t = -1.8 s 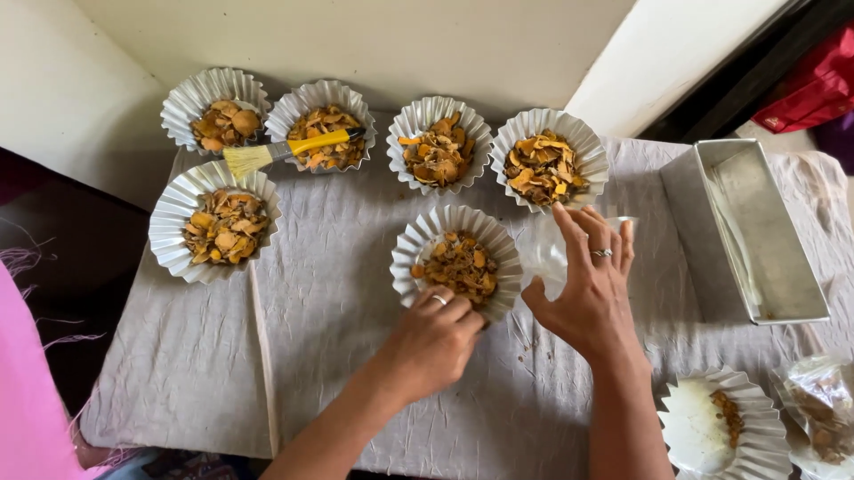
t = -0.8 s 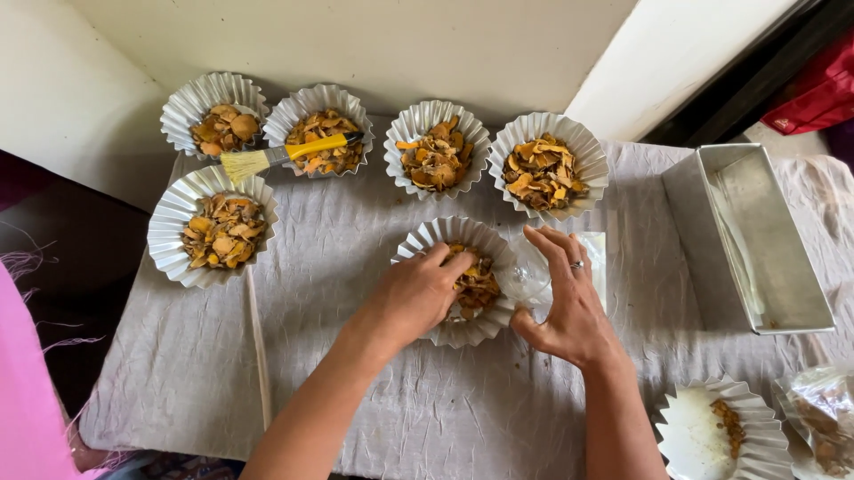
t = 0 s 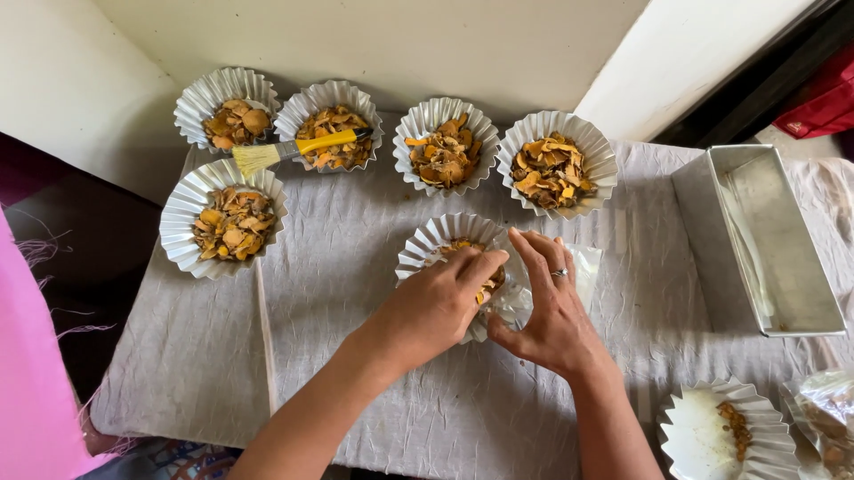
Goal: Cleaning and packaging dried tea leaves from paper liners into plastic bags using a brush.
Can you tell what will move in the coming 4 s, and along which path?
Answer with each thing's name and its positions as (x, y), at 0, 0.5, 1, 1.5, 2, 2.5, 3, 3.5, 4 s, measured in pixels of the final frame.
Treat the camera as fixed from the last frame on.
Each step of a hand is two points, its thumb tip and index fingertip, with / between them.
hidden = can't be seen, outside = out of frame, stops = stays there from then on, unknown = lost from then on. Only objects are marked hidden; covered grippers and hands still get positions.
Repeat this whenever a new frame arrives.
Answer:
clear plastic zip bag: (526, 283) (523, 282) (523, 280) (549, 279) (555, 270) (539, 274) (531, 281) (532, 280) (539, 276)
left hand: (474, 289)/(502, 257) (485, 281)/(494, 276) (469, 273)/(485, 247) (466, 264)/(479, 250) (467, 311)/(469, 254) (456, 291)/(467, 264) (458, 285)/(474, 262) (517, 273)/(523, 250) (501, 259)/(528, 245)
right hand: (494, 322)/(510, 232) (494, 318)/(518, 230) (493, 318)/(518, 231) (515, 316)/(579, 229) (526, 302)/(563, 226) (520, 321)/(538, 233) (510, 320)/(529, 234) (500, 313)/(531, 232) (516, 312)/(559, 225)

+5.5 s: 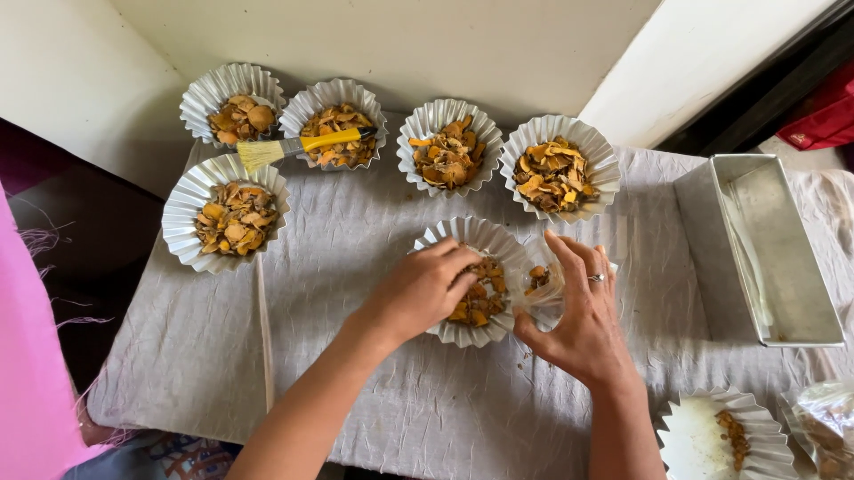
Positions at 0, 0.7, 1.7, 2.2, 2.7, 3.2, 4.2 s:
clear plastic zip bag: (542, 280) (545, 288) (576, 269) (567, 272) (548, 281) (535, 289) (562, 269)
left hand: (470, 276)/(479, 268) (532, 266)/(552, 257) (477, 293)/(493, 282) (473, 295)/(477, 278) (472, 287)/(483, 282) (515, 260)/(521, 247) (441, 289)/(460, 276)
right hand: (518, 317)/(546, 234) (506, 310)/(554, 232) (534, 292)/(620, 226) (528, 294)/(596, 227) (514, 313)/(550, 237) (500, 316)/(544, 238) (525, 292)/(588, 225)

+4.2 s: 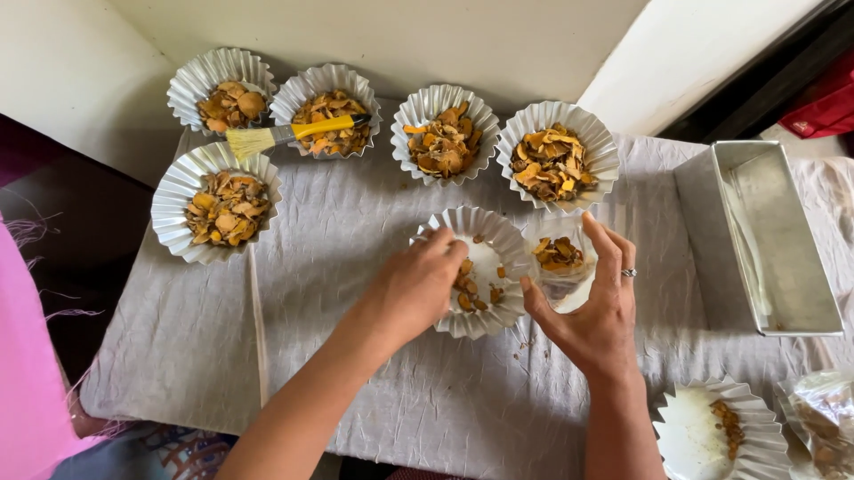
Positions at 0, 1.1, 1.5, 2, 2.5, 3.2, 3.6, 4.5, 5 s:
clear plastic zip bag: (560, 260) (556, 260) (555, 260) (548, 268) (537, 275) (562, 258) (556, 261) (556, 265) (551, 267)
left hand: (437, 280)/(457, 266) (469, 281)/(485, 269) (472, 300)/(493, 292) (485, 292)/(492, 296) (509, 264)/(514, 255) (455, 263)/(473, 256) (459, 309)/(490, 288) (453, 306)/(481, 294) (470, 301)/(482, 297)
right hand: (522, 282)/(587, 214) (521, 285)/(582, 216) (521, 287)/(579, 217) (512, 295)/(564, 222) (506, 303)/(548, 227) (527, 284)/(588, 215) (523, 288)/(579, 218) (523, 292)/(577, 222) (518, 295)/(567, 224)

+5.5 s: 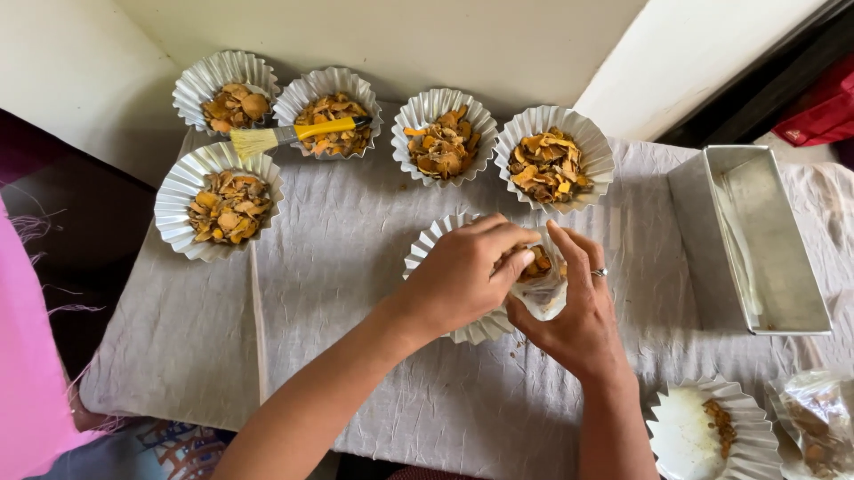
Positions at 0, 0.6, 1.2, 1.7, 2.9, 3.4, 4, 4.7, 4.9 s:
clear plastic zip bag: (542, 273) (551, 261) (553, 262) (550, 264) (541, 266) (542, 267) (535, 270) (522, 281) (531, 282)
left hand: (528, 257)/(535, 248) (489, 295)/(492, 287) (461, 294)/(472, 295) (458, 300)/(471, 300) (492, 246)/(506, 231) (461, 294)/(468, 287) (446, 292)/(456, 289) (522, 320)/(522, 261) (499, 297)/(518, 261)
right hand: (508, 300)/(549, 225) (520, 286)/(578, 218) (520, 287)/(577, 218) (518, 289)/(575, 220) (513, 295)/(564, 223) (511, 294)/(562, 223) (503, 300)/(553, 225) (502, 309)/(546, 236) (542, 313)/(573, 235)

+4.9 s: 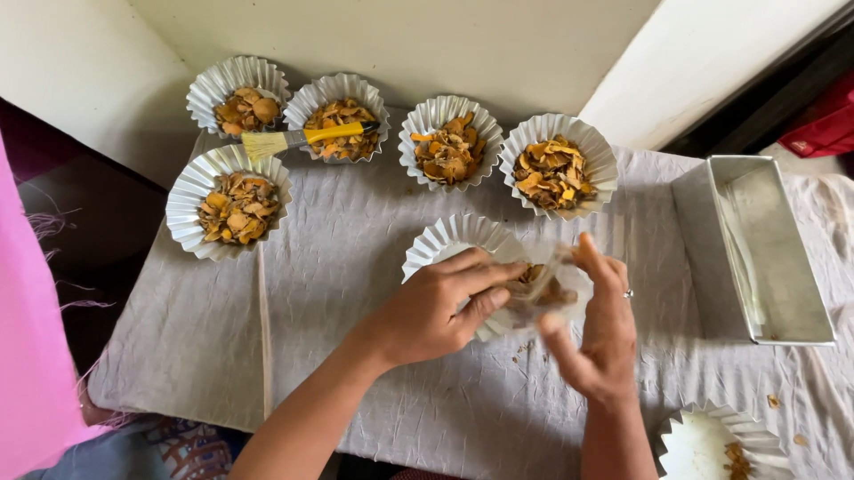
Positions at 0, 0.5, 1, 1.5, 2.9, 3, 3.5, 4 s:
clear plastic zip bag: (536, 287) (527, 309) (540, 334) (530, 357) (407, 339) (423, 349) (430, 340) (407, 305)
fluted metal tin: (464, 267) (464, 267) (464, 267) (464, 267) (703, 457) (722, 475) outside (610, 361)
left hand: (505, 301)/(524, 266) (516, 351)/(532, 302) (524, 377)/(533, 330) (530, 373)/(524, 349) (378, 329)/(320, 358) (390, 331)/(332, 358) (399, 325)/(348, 351) (375, 295)/(325, 331)
right hand: (546, 318)/(579, 242) (569, 306)/(548, 282) (588, 341)/(566, 313) (561, 366)/(555, 353) outside outside outside (612, 439)/(618, 424)

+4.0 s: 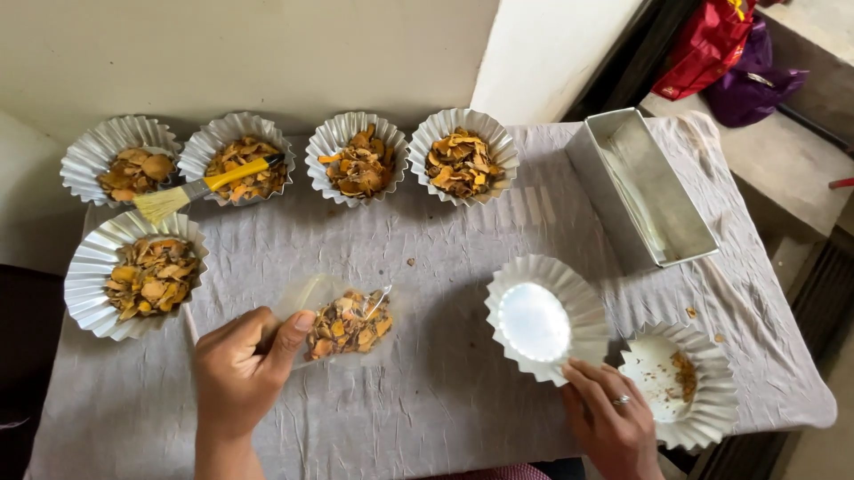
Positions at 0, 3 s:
clear plastic zip bag: (342, 321) (727, 334)
fluted metal tin of dried slices: (136, 273) (149, 290)
left hand: (306, 321)/(263, 371) (202, 335)/(198, 317)
right hand: (566, 385)/(566, 371) (680, 362)/(713, 326)

